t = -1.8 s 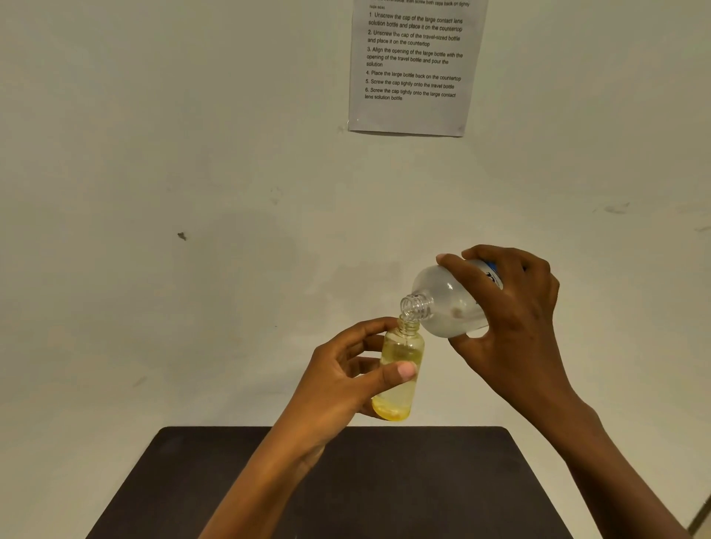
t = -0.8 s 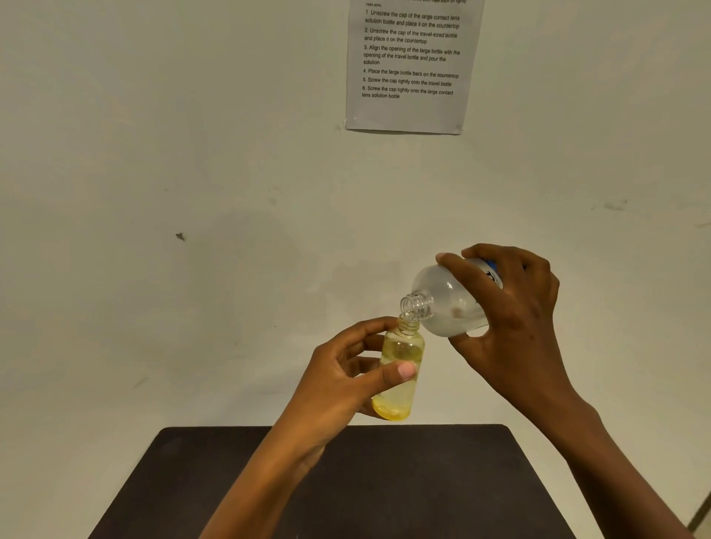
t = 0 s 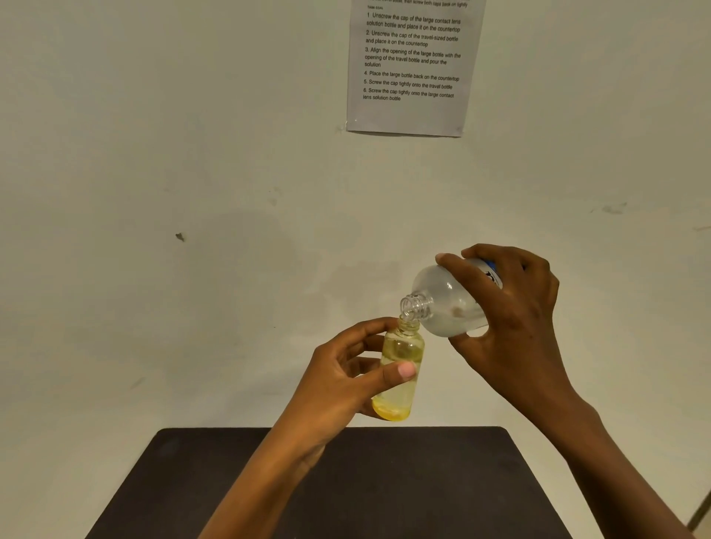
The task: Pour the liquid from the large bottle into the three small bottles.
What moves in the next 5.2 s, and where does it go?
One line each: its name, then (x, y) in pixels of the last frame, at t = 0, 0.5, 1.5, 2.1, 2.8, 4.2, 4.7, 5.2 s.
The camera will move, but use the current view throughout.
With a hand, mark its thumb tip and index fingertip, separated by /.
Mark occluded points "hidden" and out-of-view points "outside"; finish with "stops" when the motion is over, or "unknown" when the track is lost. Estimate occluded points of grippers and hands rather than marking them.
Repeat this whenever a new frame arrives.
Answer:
large clear plastic bottle: (452, 299) (451, 298) (450, 300) (449, 300) (448, 299) (447, 304) (433, 373) (433, 501)
small yellow bottle: (399, 369) (398, 368) (397, 369) (397, 369) (395, 369) (393, 372) (389, 426) (347, 514)
left hand: (413, 369)/(405, 321) (412, 368)/(404, 318) (411, 368)/(403, 319) (410, 368)/(403, 320) (409, 368)/(403, 320) (409, 371)/(400, 323) (403, 428)/(396, 386) (359, 525)/(351, 490)
right hand: (439, 325)/(444, 256) (440, 324)/(443, 254) (440, 326)/(443, 255) (440, 326)/(441, 256) (438, 325)/(439, 256) (434, 330)/(439, 261) (421, 399)/(427, 336) (410, 516)/(432, 460)

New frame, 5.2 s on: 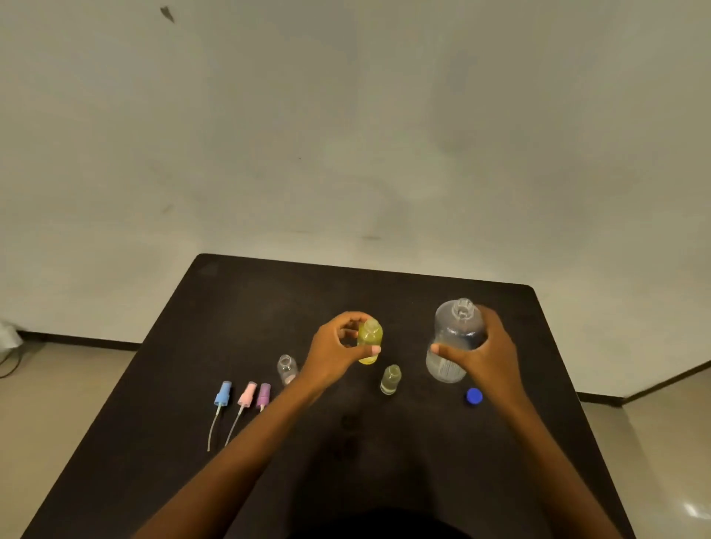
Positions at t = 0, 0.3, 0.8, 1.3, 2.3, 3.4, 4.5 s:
large clear plastic bottle: (455, 340) (438, 371) (436, 376) (436, 377) (450, 346) (612, 7) (618, 0)
small yellow bottle: (370, 340) (352, 364) (349, 372) (350, 374) (350, 374) hidden hidden
small clear bottle: (288, 369) (288, 369) (288, 369) (297, 350) (322, 301) (507, 97) (501, 117)
left hand: (380, 349)/(375, 321) (361, 374)/(357, 351) (354, 384)/(353, 359) (323, 362)/(314, 323) (333, 299)/(319, 280) (529, 114)/(501, 41) (527, 126)/(507, 58)
right hand: (430, 348)/(461, 306) (423, 377)/(447, 349) (420, 388)/(445, 356) (420, 390)/(446, 357) (431, 354)/(460, 319) (530, 79)/outside (554, 62)/outside

